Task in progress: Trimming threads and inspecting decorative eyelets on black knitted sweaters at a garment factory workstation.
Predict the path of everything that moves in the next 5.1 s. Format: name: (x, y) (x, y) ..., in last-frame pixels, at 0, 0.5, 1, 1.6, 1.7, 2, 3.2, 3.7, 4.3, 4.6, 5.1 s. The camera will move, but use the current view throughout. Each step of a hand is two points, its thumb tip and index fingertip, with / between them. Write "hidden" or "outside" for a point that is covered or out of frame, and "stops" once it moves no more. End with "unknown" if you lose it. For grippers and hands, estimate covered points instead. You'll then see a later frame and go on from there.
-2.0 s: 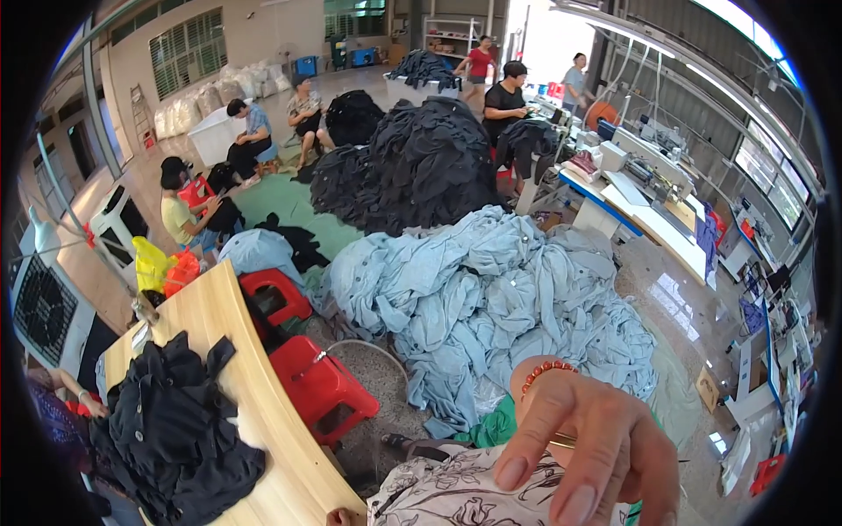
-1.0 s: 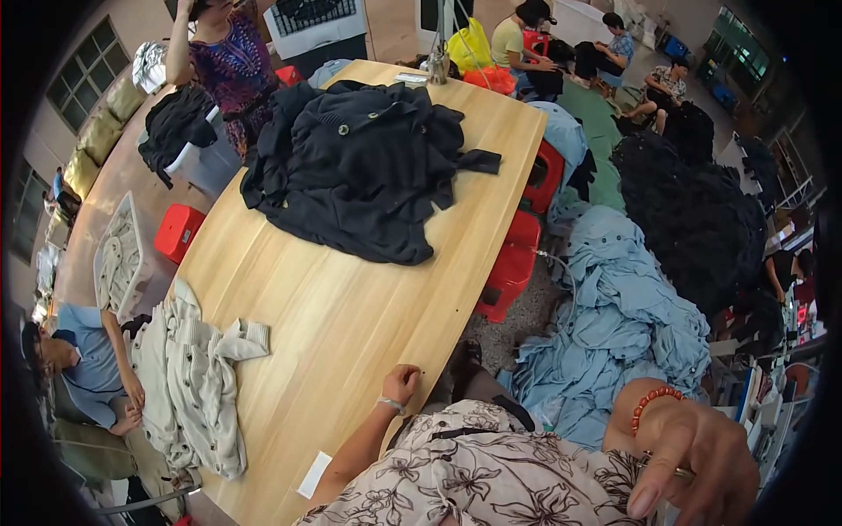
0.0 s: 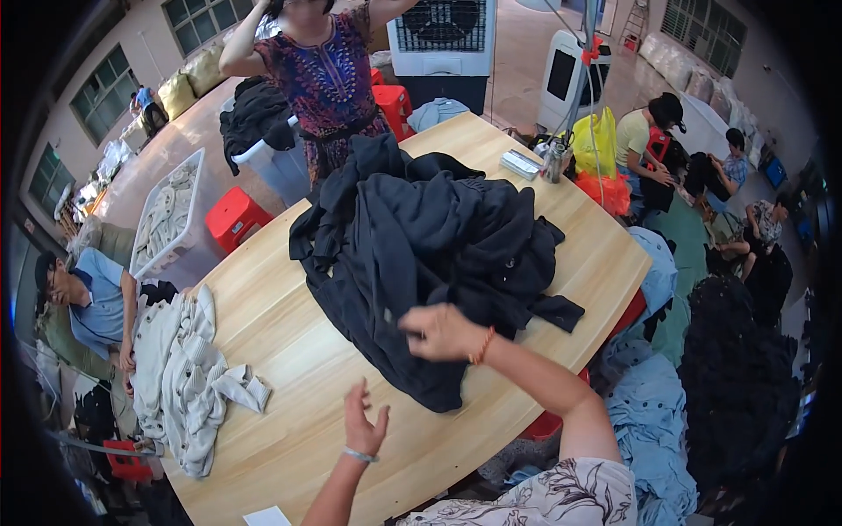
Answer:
black knitted cardigan with buttons: (395, 283) (436, 374) (281, 481) (276, 470) stops
small thread snips: hidden hidden (336, 485) (325, 513) (341, 511) (329, 509) (281, 499) (291, 493) (284, 510) (288, 510) (291, 509)
left hand: (387, 410)/(363, 380) (377, 428)/(375, 409) (220, 511)/(205, 501) (285, 501)/(277, 487) (265, 502)/(253, 493) (264, 505)/(252, 497) (279, 511)/(276, 499) (264, 506)/(270, 497) (271, 509)/(281, 501) (271, 507)/(282, 499) (266, 503)/(279, 496)
right hand: (410, 340)/(405, 329) (508, 417)/(508, 404) (330, 475)/(317, 473) (319, 496)/(301, 495) (339, 498)/(321, 495) (325, 521)/(310, 497) (270, 506)/(275, 501) (289, 499)/(277, 480) (292, 517)/(286, 503) (294, 517)/(290, 505) (286, 518)/(285, 502)

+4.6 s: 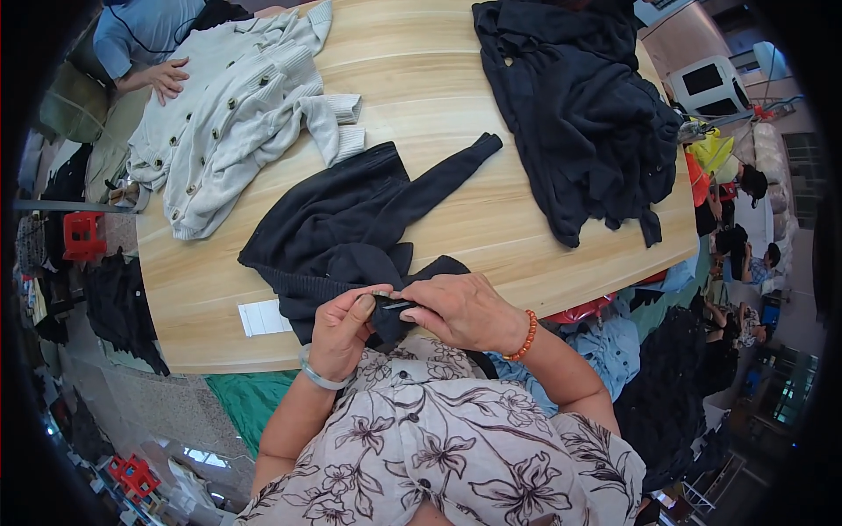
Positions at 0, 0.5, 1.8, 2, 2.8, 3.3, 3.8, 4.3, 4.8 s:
black knitted cardigan with buttons: (339, 237) (339, 235) (334, 233) (333, 238) (319, 243) (324, 248) (328, 240) (336, 240) (340, 236)
small thread snips: (400, 305) (420, 303) (392, 331) (413, 315) (393, 304) (392, 302) (405, 319) (423, 278) (423, 265)
left hand: (366, 297)/(386, 285) (358, 290)/(383, 279) (363, 310)/(365, 292) (362, 316)/(358, 304) (374, 306)/(367, 302) (374, 310)/(366, 304) (342, 312)/(332, 305) (371, 299)/(365, 276) (373, 302)/(372, 280)
right hand: (411, 317)/(407, 296) (402, 317)/(409, 289) (401, 316)/(385, 302) (402, 316)/(402, 302) (396, 314)/(404, 304) (398, 309)/(408, 302) (392, 315)/(383, 296) (399, 285)/(391, 277) (402, 276)/(395, 288)

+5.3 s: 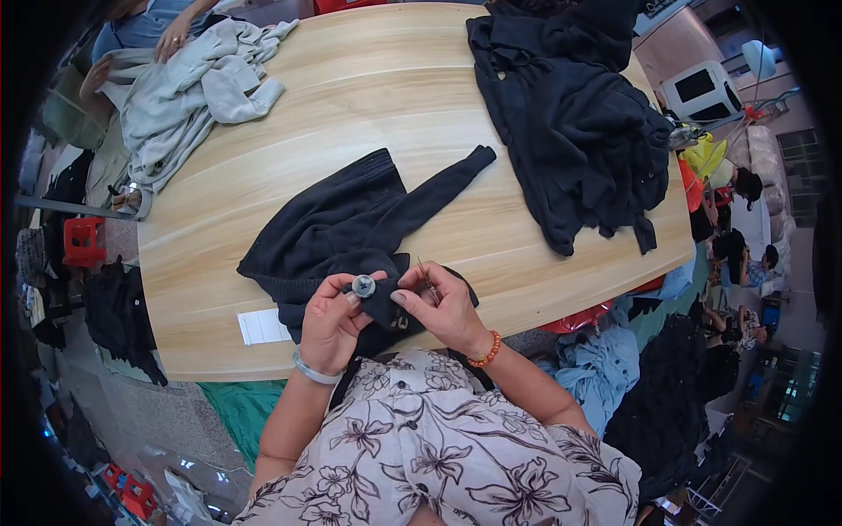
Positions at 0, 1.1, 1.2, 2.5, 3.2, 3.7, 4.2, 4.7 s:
black knitted cardigan with buttons: (338, 242) (339, 238) (338, 238) (342, 242) (368, 236) (345, 236) stops
small thread snips: (428, 283) (404, 278) (403, 281) (426, 287) (402, 287) (429, 290) (424, 279) (408, 297)
left hand: (353, 291)/(357, 278) (337, 298)/(360, 280) (329, 299)/(355, 277) (371, 297)/(380, 311) (308, 259)/(329, 244) (299, 265)/(313, 251) (348, 285)/(367, 276) (357, 287)/(372, 284)
right hand: (398, 295)/(404, 285) (382, 285)/(376, 276) (390, 287)/(390, 255) (406, 287)/(396, 280) (382, 302)/(389, 278) (403, 328)/(403, 287) (404, 287)/(398, 290) (391, 305)/(391, 271)

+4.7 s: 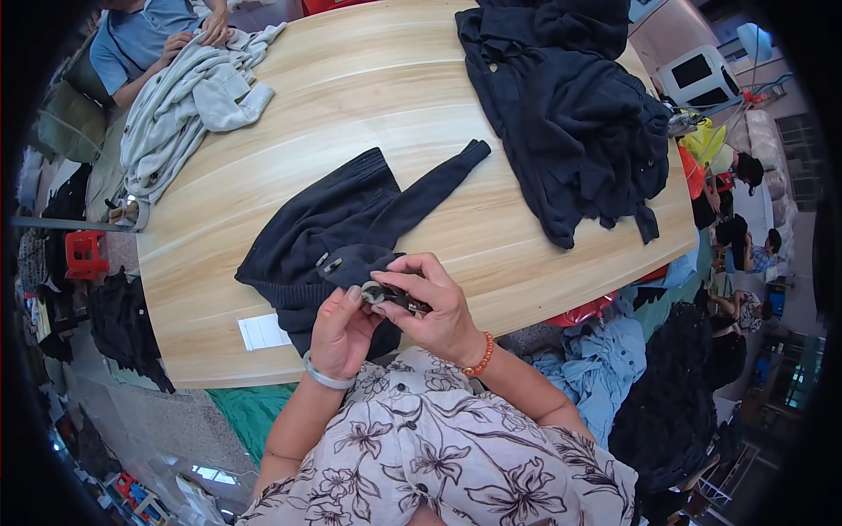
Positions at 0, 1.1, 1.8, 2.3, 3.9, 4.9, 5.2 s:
small thread snips: (401, 299) (429, 309) (423, 301) (428, 289) (408, 294) (407, 287) (406, 285)
left hand: (350, 291)/(365, 287) (379, 297)/(387, 301) (398, 308)/(388, 279) (390, 300)/(391, 277) (387, 295)/(386, 269) stops
right hand: (385, 307)/(383, 273) (410, 299)/(407, 288) (404, 296)/(405, 292) (404, 294)/(405, 288) (412, 307)/(421, 292) (413, 300)/(422, 289) (412, 298)/(420, 285)

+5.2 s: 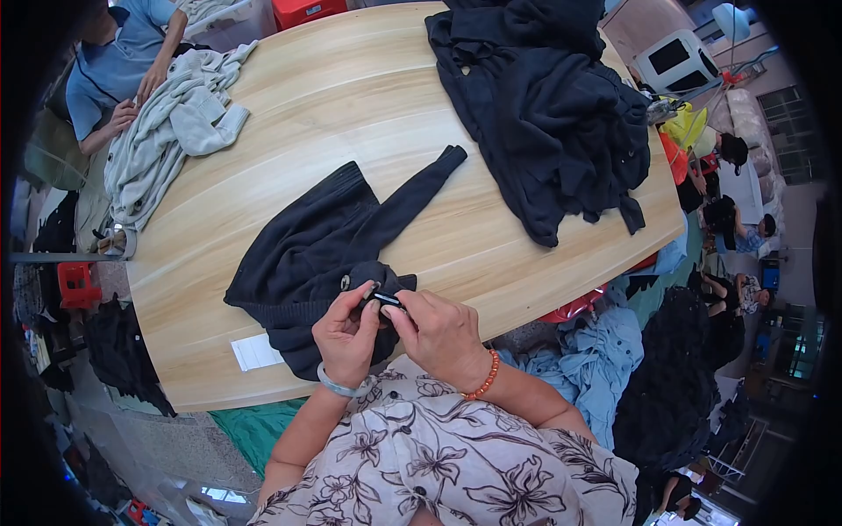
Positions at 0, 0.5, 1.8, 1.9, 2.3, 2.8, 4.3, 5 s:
small thread snips: (388, 300) (386, 296) (426, 269) (407, 275) (406, 280) (402, 317) (421, 311) (397, 316)
left hand: (375, 306)/(371, 282) (373, 301)/(370, 279) (387, 340)/(401, 323) (394, 350)/(412, 334) (359, 329)/(363, 322) (357, 321)/(366, 312) (354, 300)/(370, 298) (385, 312)/(390, 317)
right hand: (394, 312)/(402, 299) (390, 308)/(399, 296) (407, 276)/(399, 268) (392, 287)/(383, 276) (389, 303)/(377, 283) (393, 327)/(375, 305) (400, 312)/(398, 282) (423, 313)/(395, 293)

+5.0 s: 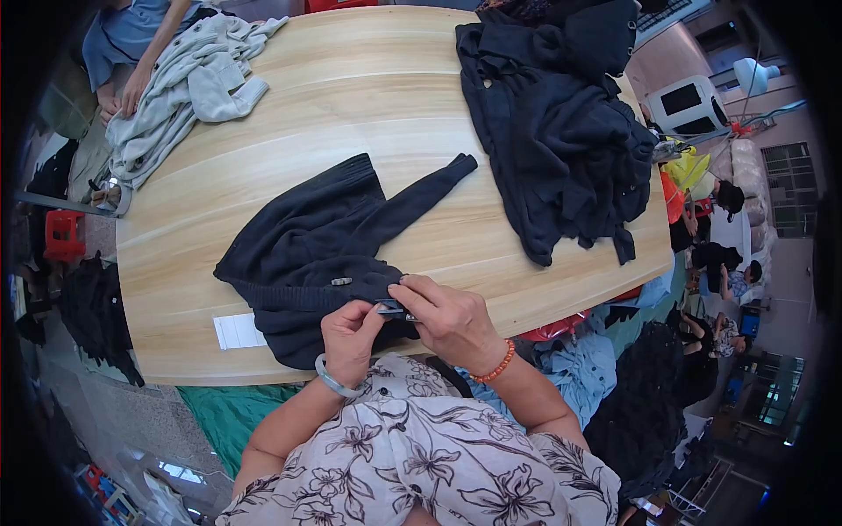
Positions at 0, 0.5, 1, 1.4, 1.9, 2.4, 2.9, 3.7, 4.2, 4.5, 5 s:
small thread snips: (396, 312) (407, 312) (455, 261) (432, 300) (421, 304) (409, 300) (371, 321) (392, 303) (393, 294) (388, 304) (388, 288)
left hand: (382, 306)/(386, 312) (392, 310)/(397, 312) (393, 307)/(400, 304) (381, 300)/(388, 288) (371, 296)/(374, 288) (310, 275)/(307, 273) (355, 268)/(348, 277) (344, 293)/(351, 290) (346, 292)/(356, 286) (349, 297)/(360, 288) (352, 295)/(365, 284)
right hand: (421, 312)/(398, 288) (417, 309)/(408, 288) (430, 267)/(420, 270) (412, 306)/(409, 286) (403, 306)/(408, 300) (398, 300)/(398, 293) (375, 322)/(374, 311) (374, 315)/(375, 272) (405, 309)/(400, 275) (399, 314)/(389, 281) (402, 300)/(394, 270)

